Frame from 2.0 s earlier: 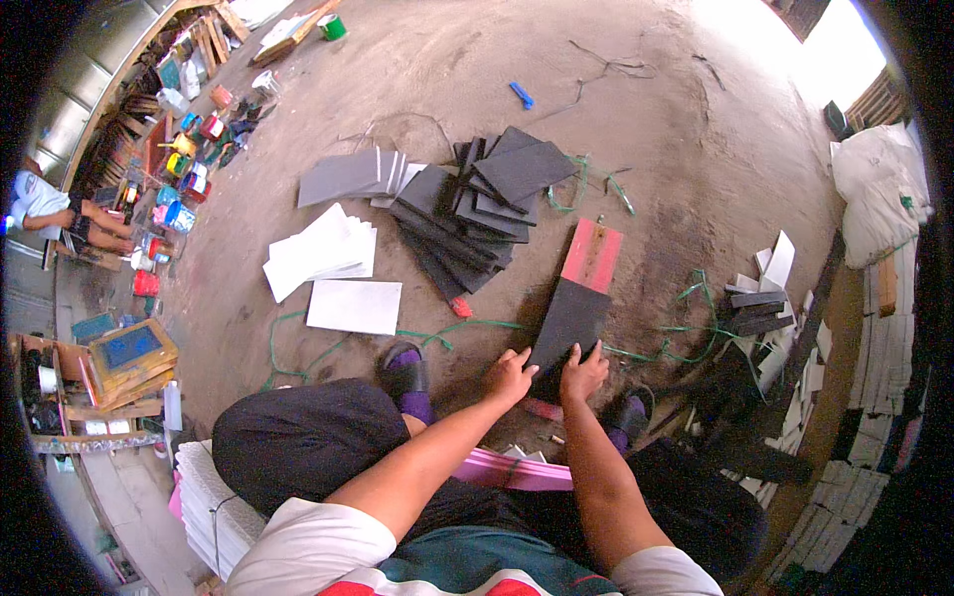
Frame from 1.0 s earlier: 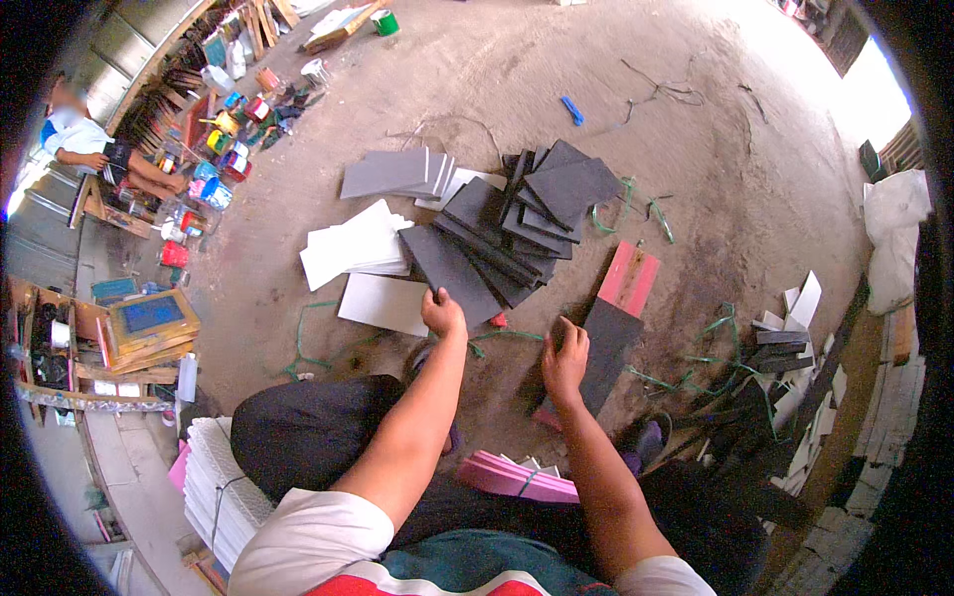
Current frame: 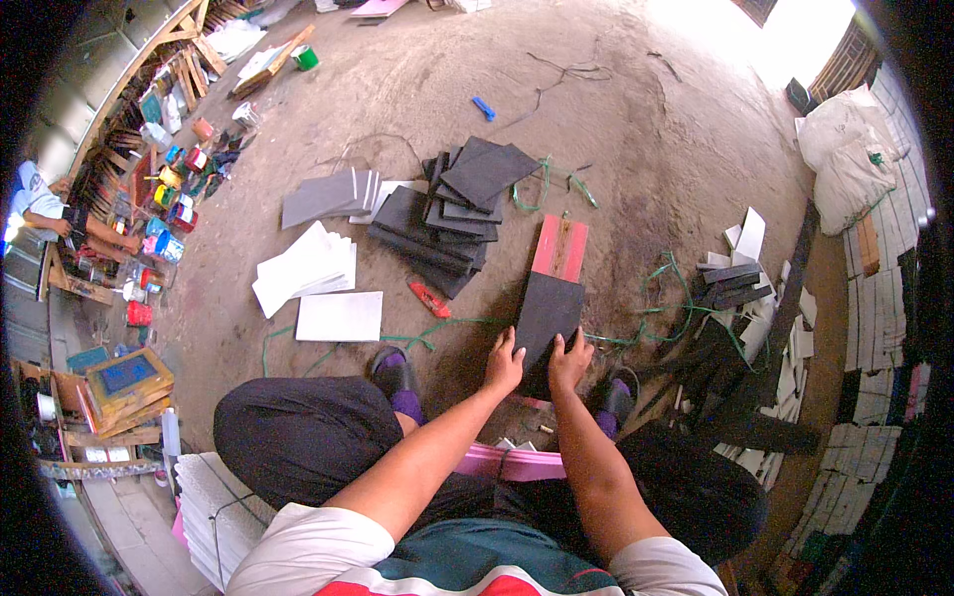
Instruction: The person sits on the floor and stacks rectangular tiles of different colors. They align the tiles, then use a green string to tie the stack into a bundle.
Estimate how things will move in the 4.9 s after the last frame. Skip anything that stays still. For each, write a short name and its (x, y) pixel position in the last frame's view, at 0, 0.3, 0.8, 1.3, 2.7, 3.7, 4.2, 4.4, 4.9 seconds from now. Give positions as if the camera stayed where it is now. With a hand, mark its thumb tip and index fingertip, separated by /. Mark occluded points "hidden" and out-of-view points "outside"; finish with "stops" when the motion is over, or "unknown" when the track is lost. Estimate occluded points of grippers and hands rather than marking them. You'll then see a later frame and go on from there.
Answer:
black rectangular tile: (426, 270) (426, 270) (426, 270) (427, 265) (546, 329) stops
black rectangular tile: hidden hidden hidden hidden (418, 258) (418, 258) (418, 258) (415, 257) (388, 257)
left hand: (523, 349)/(509, 326) (520, 350)/(507, 329) (477, 312)/(466, 307) (443, 277)/(440, 283) (524, 359)/(513, 339) (521, 357)/(508, 335) (444, 273)/(448, 276) (443, 266)/(448, 277) (413, 266)/(415, 274)
right hand: (559, 335)/(582, 326) (554, 335)/(579, 325) (529, 310)/(546, 293) (498, 321)/(507, 303) (561, 334)/(585, 327) (560, 333)/(588, 326) (495, 321)/(511, 298) (504, 326)/(518, 306) (495, 322)/(503, 306)

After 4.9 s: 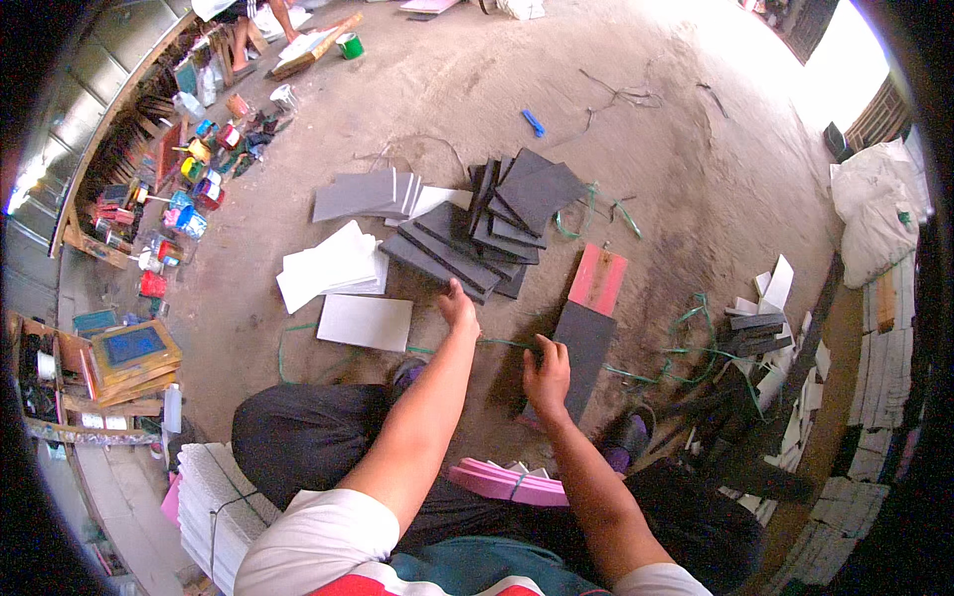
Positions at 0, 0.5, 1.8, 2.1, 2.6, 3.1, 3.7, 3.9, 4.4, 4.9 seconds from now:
black rectangular tile: (431, 268) (419, 262) (575, 364) (575, 356) (578, 356) (578, 356) (578, 356) hidden hidden hidden
black rectangular tile: hidden hidden (448, 278) (448, 278) (453, 274) (410, 271) (595, 325) (587, 351) (580, 360) (577, 361)
left hand: (452, 279)/(452, 286) (409, 300)/(396, 295) (547, 386)/(538, 367) (547, 382)/(536, 363) (475, 299)/(473, 304) (435, 303)/(421, 309) (554, 358)/(547, 330) (562, 361)/(555, 335) (556, 371)/(549, 347) (550, 371)/(545, 350)
right hand: (530, 351)/(542, 336) (544, 330)/(555, 319) (586, 372)/(610, 367) (586, 368)/(613, 365) (580, 352)/(607, 340) (565, 341)/(585, 329) (608, 327)/(632, 318) (604, 354)/(627, 345) (591, 365)/(616, 360) (587, 370)/(615, 366)

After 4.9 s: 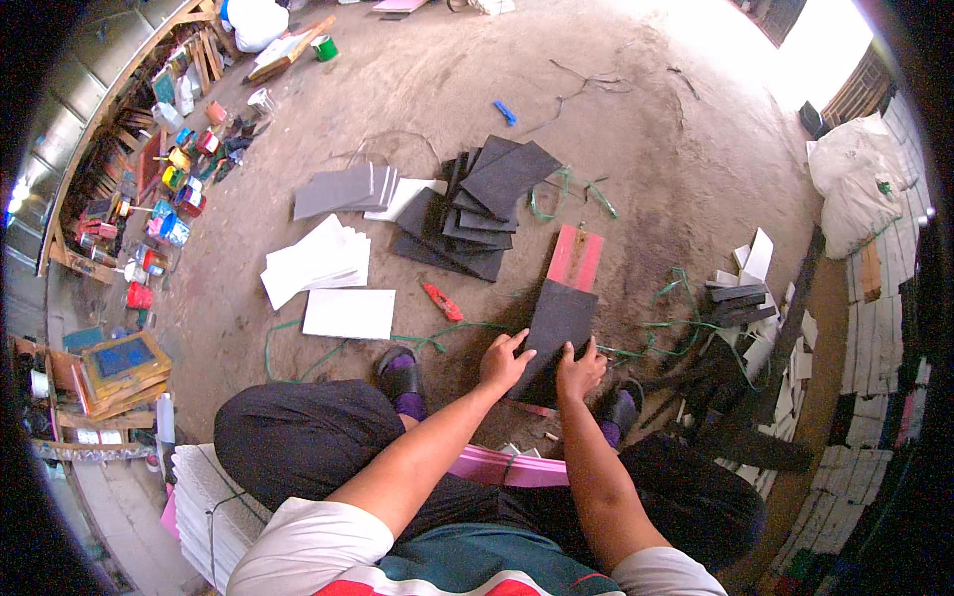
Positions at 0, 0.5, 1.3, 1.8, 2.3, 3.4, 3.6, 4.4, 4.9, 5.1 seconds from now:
black rectangular tile: (423, 252) (423, 252) (394, 260) (545, 319) (556, 339) (557, 340) (557, 340) (557, 340) (557, 340) hidden
black rectangular tile: (425, 218) (425, 218) (425, 218) (425, 218) (425, 218) (425, 218) (425, 218) (415, 237) (600, 303) (577, 324)
left hand: (531, 350)/(523, 329) (437, 270)/(440, 272) (366, 265)/(365, 268) (525, 295)/(522, 285) (542, 338)/(526, 311) (522, 319)/(513, 311) (453, 282)/(445, 286) (415, 275)/(400, 270) (566, 326)/(555, 299) (557, 324)/(547, 299)
right hand: (568, 346)/(595, 340) (570, 320)/(595, 307) (553, 308)/(568, 297) (570, 304)/(591, 288) (571, 336)/(597, 331) (582, 330)/(610, 329) (568, 311)/(596, 302) (541, 299)/(556, 286) (617, 302)/(633, 288) (597, 324)/(615, 314)

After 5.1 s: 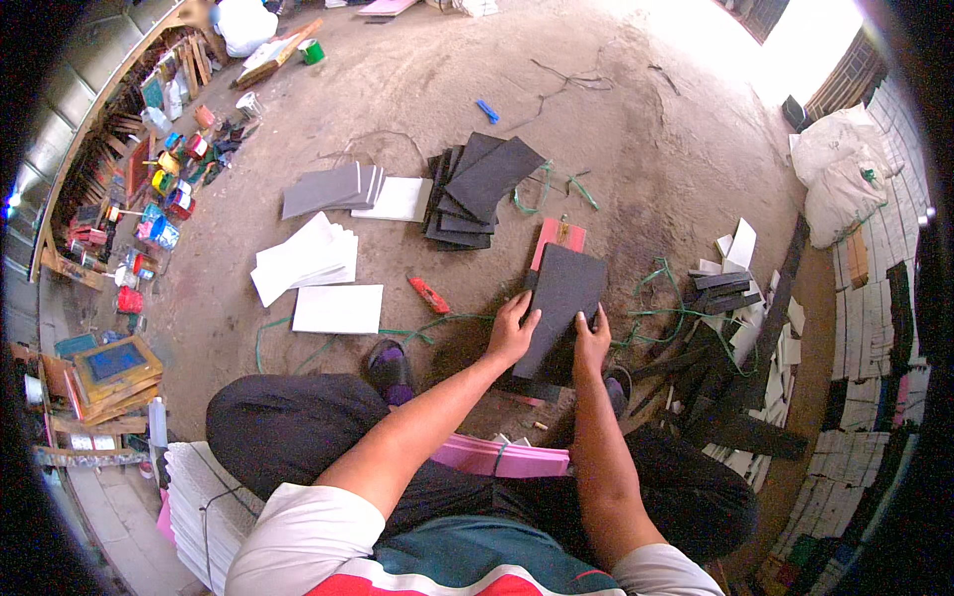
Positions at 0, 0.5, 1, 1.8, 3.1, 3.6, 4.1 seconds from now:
black rectangular tile: (559, 311) (548, 321) (546, 324) (542, 355) (542, 355) (542, 355) hidden
black rectangular tile: hidden hidden hidden (441, 214) (406, 200) (564, 266) (543, 325)
left hand: (539, 312)/(528, 289) (526, 332)/(513, 310) (523, 333)/(509, 315) (426, 232)/(433, 237) (396, 234)/(397, 237) (517, 289)/(520, 282) (523, 325)/(513, 308)
right hand: (579, 312)/(597, 302) (561, 328)/(584, 322) (559, 327)/(587, 321) (538, 292)/(557, 278) (536, 277)/(549, 263) (583, 263)/(606, 251) (562, 323)/(589, 309)

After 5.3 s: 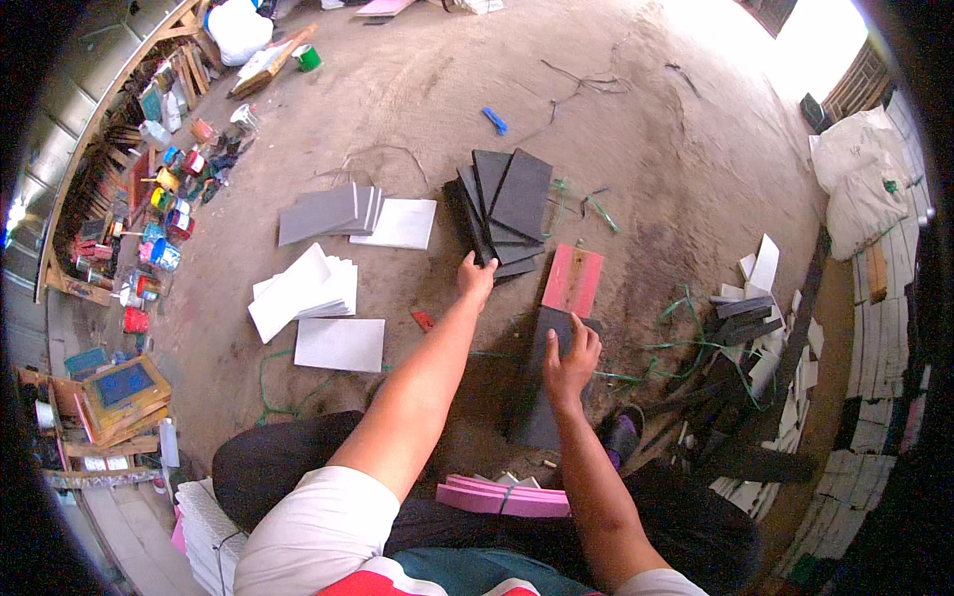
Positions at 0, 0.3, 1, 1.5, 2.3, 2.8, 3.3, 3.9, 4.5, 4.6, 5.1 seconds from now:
black rectangular tile: (467, 225) (449, 235) (574, 292) (562, 368) (555, 374) (551, 375) (551, 375) (551, 375) hidden hidden hidden
black rectangular tile: hidden (458, 242) (458, 242) (458, 242) (458, 242) (458, 242) (448, 234) (567, 350) (553, 366) (552, 366) (546, 398)
left hand: (493, 261)/(479, 253) (440, 263)/(439, 255) (513, 330)/(509, 311) (537, 357)/(527, 338) (531, 365)/(517, 353) (428, 279)/(405, 276) (425, 283)/(430, 277) (540, 345)/(533, 322) (527, 366)/(519, 346) (528, 365)/(519, 345) (501, 280)/(494, 272)
right hand: (554, 332)/(576, 315) (542, 324)/(561, 307) (595, 306)/(618, 289) (579, 352)/(609, 334) (576, 359)/(606, 345) (570, 325)/(592, 310) (570, 318)/(583, 305) (593, 342)/(615, 322) (571, 359)/(599, 344) (571, 358)/(600, 345) (558, 273)/(582, 260)

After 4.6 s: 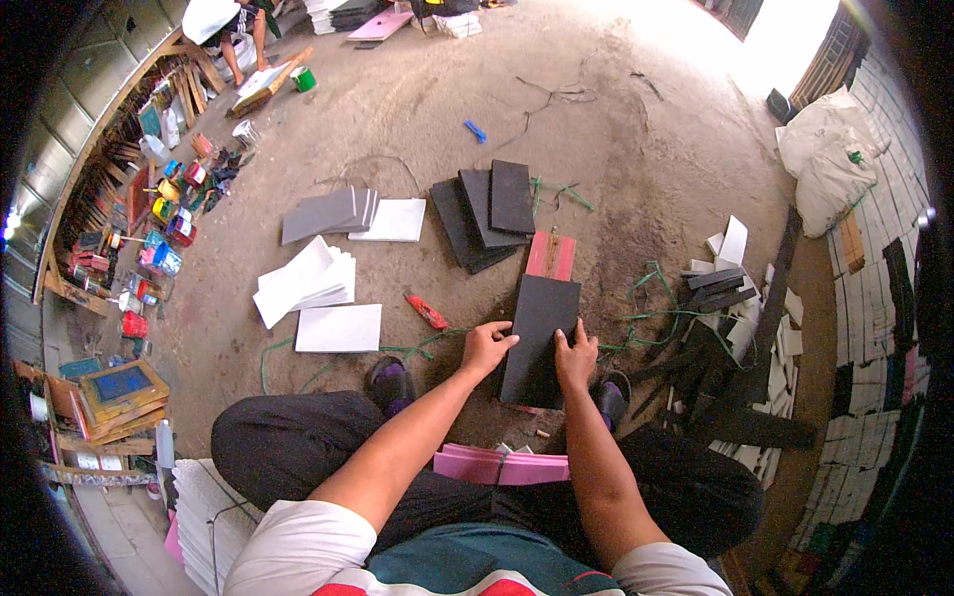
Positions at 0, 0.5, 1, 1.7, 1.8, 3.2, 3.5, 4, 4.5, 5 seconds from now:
black rectangular tile: (540, 340) (536, 371) (536, 371) (536, 371) (536, 371) hidden hidden hidden hidden hidden
black rectangular tile: (511, 197) (511, 197) (511, 194) (555, 262) (554, 269) (542, 346) stops
black rectangular tile: (479, 207) (479, 207) (479, 207) (479, 207) (479, 207) (479, 207) (479, 207) (491, 210) (537, 204) (558, 318)
left hand: (517, 337)/(508, 321) (490, 265)/(483, 261) (509, 241)/(489, 228) (522, 273)/(514, 249) (529, 289)/(523, 268) (517, 338)/(504, 335) (492, 282)/(489, 292) (483, 248)/(464, 243) (511, 261)/(510, 250) (532, 308)/(524, 287)
right hand: (557, 332)/(583, 320) (539, 254)/(560, 243) (523, 229)/(542, 230) (575, 245)/(584, 238) (577, 260)/(588, 252) (576, 326)/(587, 322) (565, 288)/(577, 282) (548, 283)/(558, 275) (587, 253)/(597, 249) (582, 295)/(604, 270)

